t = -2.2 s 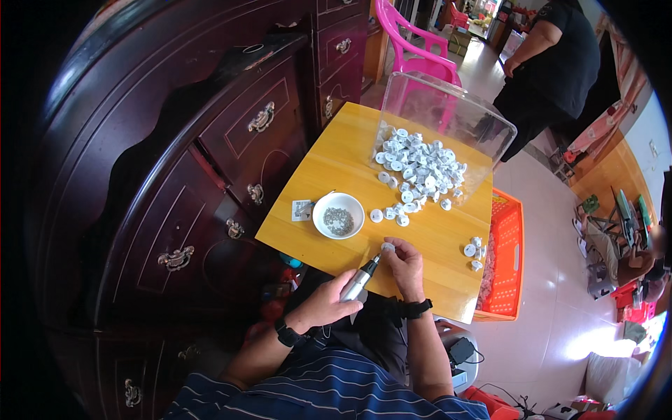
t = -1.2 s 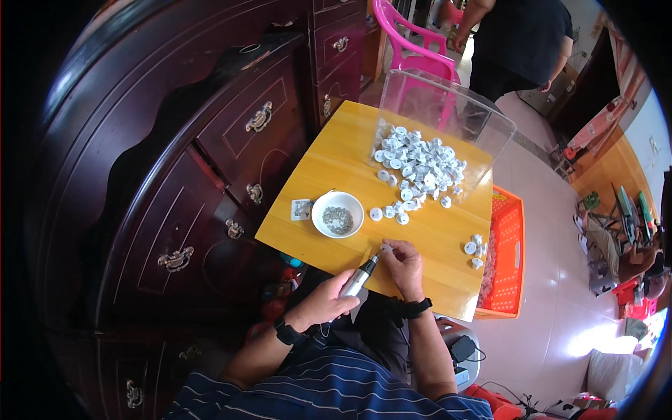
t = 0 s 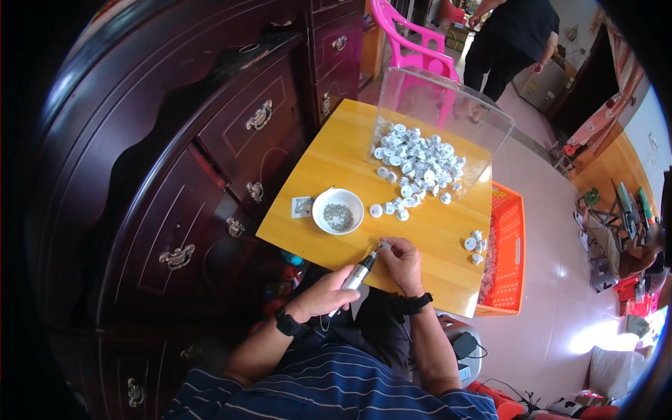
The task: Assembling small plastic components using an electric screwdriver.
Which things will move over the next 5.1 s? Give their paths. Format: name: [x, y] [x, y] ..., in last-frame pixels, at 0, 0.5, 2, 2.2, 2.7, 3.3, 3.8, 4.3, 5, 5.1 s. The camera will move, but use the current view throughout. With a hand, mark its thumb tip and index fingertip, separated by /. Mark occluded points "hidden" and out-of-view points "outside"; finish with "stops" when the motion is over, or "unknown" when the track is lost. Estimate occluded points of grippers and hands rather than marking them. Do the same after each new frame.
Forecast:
silver electric screwdriver: [357, 275] [358, 278] [359, 282] [358, 282] [356, 292] [353, 289] [351, 288] [351, 288] [358, 278] [357, 279]
round white plastic component: [384, 245] [387, 244] [419, 251] [450, 254] hidden hidden hidden hidden hidden hidden
left hand: [358, 294]/[362, 275] [364, 297]/[369, 279] [365, 302]/[370, 277] [364, 302]/[369, 277] [357, 313]/[362, 289] [353, 310]/[357, 285] [353, 310]/[356, 284] [354, 310]/[360, 283] [359, 306]/[363, 273] [360, 305]/[364, 275]
right hand: [382, 247]/[384, 240] [383, 245]/[383, 240] [421, 251]/[422, 247] [457, 249]/[460, 240] [346, 216]/[348, 211] [335, 216]/[339, 212] [333, 214]/[337, 209] [339, 203]/[342, 201] [390, 233]/[389, 233] [388, 234]/[387, 232]

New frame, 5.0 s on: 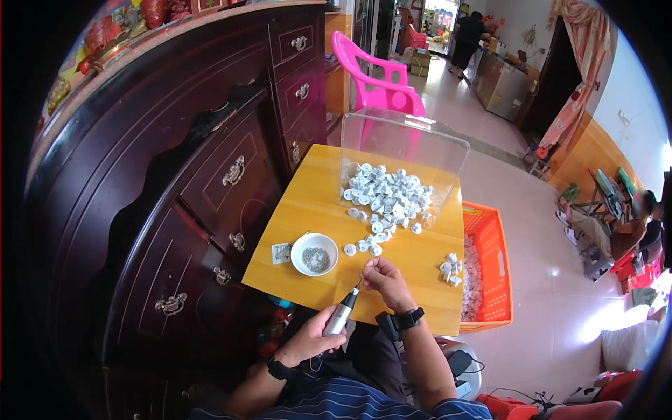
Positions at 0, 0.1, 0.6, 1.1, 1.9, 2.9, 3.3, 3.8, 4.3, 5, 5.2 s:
round white plastic component: [375, 249] [375, 249] [375, 249] [375, 249] [375, 249] [374, 248] [386, 252] [381, 271] [380, 275] stops
left hand: [344, 339]/[345, 309] [344, 339]/[346, 310] [345, 338]/[346, 311] [343, 339]/[345, 308] [345, 341]/[349, 311] [341, 336]/[344, 309] [343, 339]/[345, 309] [349, 338]/[351, 308] [358, 332]/[359, 304] stops
right hand: [366, 269]/[366, 268] [364, 270]/[363, 268] [365, 272]/[364, 270] [364, 275]/[365, 274] [364, 279]/[365, 277] [373, 252]/[371, 247] [386, 253]/[383, 246] [380, 268]/[379, 266] [377, 274]/[374, 269] stops

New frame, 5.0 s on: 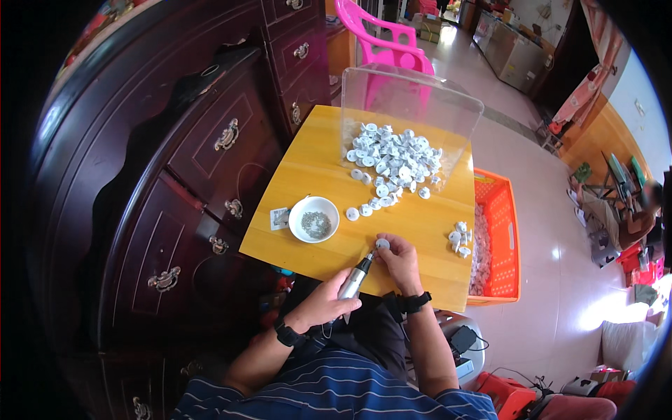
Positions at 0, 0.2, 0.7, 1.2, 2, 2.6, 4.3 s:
silver electric screwdriver: [354, 280] [353, 281] [353, 282] [353, 280] [347, 287] [344, 298] [339, 284]
round white plastic component: [382, 244] [381, 245] [380, 247] [380, 248] [423, 251] [441, 246] [441, 246]
left hand: [359, 304]/[360, 277] [359, 304]/[360, 277] [357, 303]/[358, 277] [356, 301]/[359, 277] [353, 309]/[357, 286] [347, 321]/[349, 292] [344, 307]/[344, 272]
right hand: [379, 243]/[377, 237] [379, 244]/[377, 237] [378, 246]/[376, 240] [376, 247]/[375, 242] [421, 251]/[421, 243] [323, 221]/[322, 215] [378, 239]/[377, 237]

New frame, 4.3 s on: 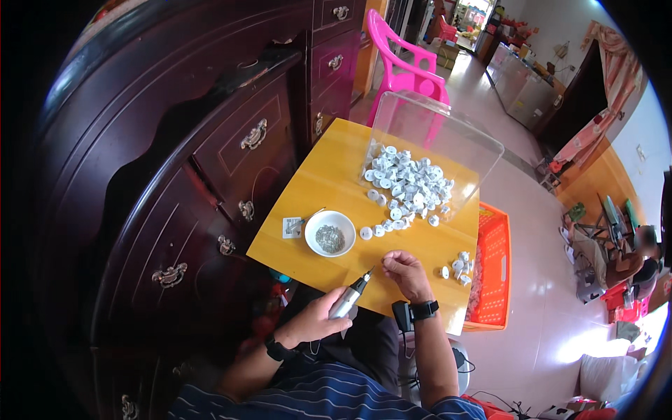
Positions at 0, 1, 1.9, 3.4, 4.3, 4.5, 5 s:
round white plastic component: [365, 233] [365, 233] [366, 232] [376, 261] stops
right hand: [387, 259]/[386, 257] [380, 267]/[379, 262] [370, 232]/[372, 220] [374, 263]/[374, 257] stops

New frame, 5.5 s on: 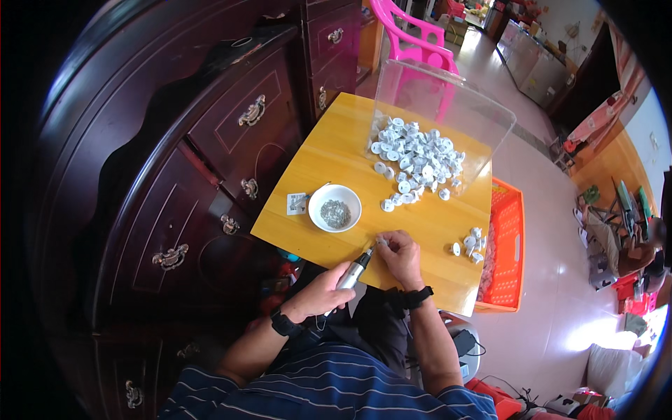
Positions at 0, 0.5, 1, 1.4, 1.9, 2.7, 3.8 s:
silver electric screwdriver: [352, 274] [351, 272] [351, 273] [353, 271] [348, 276] [352, 280] [367, 256]
round white plastic component: [380, 240] [380, 240] [380, 240] [380, 240] [401, 239] hidden hidden
left hand: [353, 294]/[358, 271] [353, 292]/[358, 267] [353, 291]/[357, 271] [355, 291]/[359, 273] [354, 296]/[358, 270] [354, 302]/[360, 276] [368, 279]/[372, 253]
right hand: [380, 243]/[381, 237] [379, 243]/[381, 237] [380, 243]/[381, 237] [379, 242]/[381, 237] [402, 238]/[400, 234] [427, 247]/[428, 238] unknown

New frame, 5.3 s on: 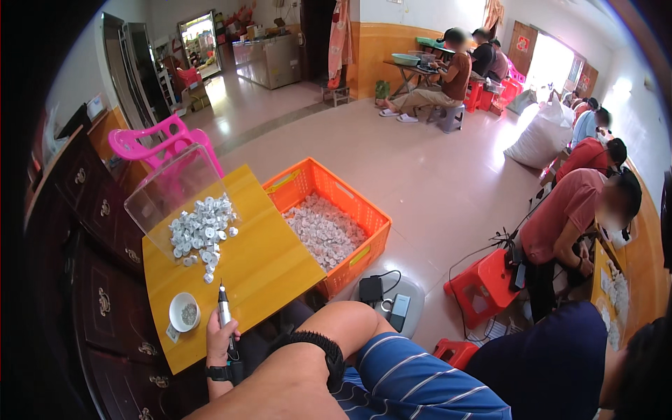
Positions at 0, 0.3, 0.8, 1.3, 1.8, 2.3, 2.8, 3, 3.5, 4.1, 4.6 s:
silver electric screwdriver: [224, 312] [224, 311] [223, 318] [242, 357] [262, 370] [261, 370] [253, 374] [245, 367] [244, 356] [242, 352] [243, 346]
left hand: [234, 321]/[228, 308] [234, 320]/[228, 307] [233, 328]/[224, 312] [259, 372]/[239, 348] [276, 386]/[262, 363] [275, 386]/[260, 363] [269, 389]/[252, 365] [261, 382]/[246, 358] [261, 372]/[245, 345] [258, 369]/[244, 344] [259, 363]/[245, 338]

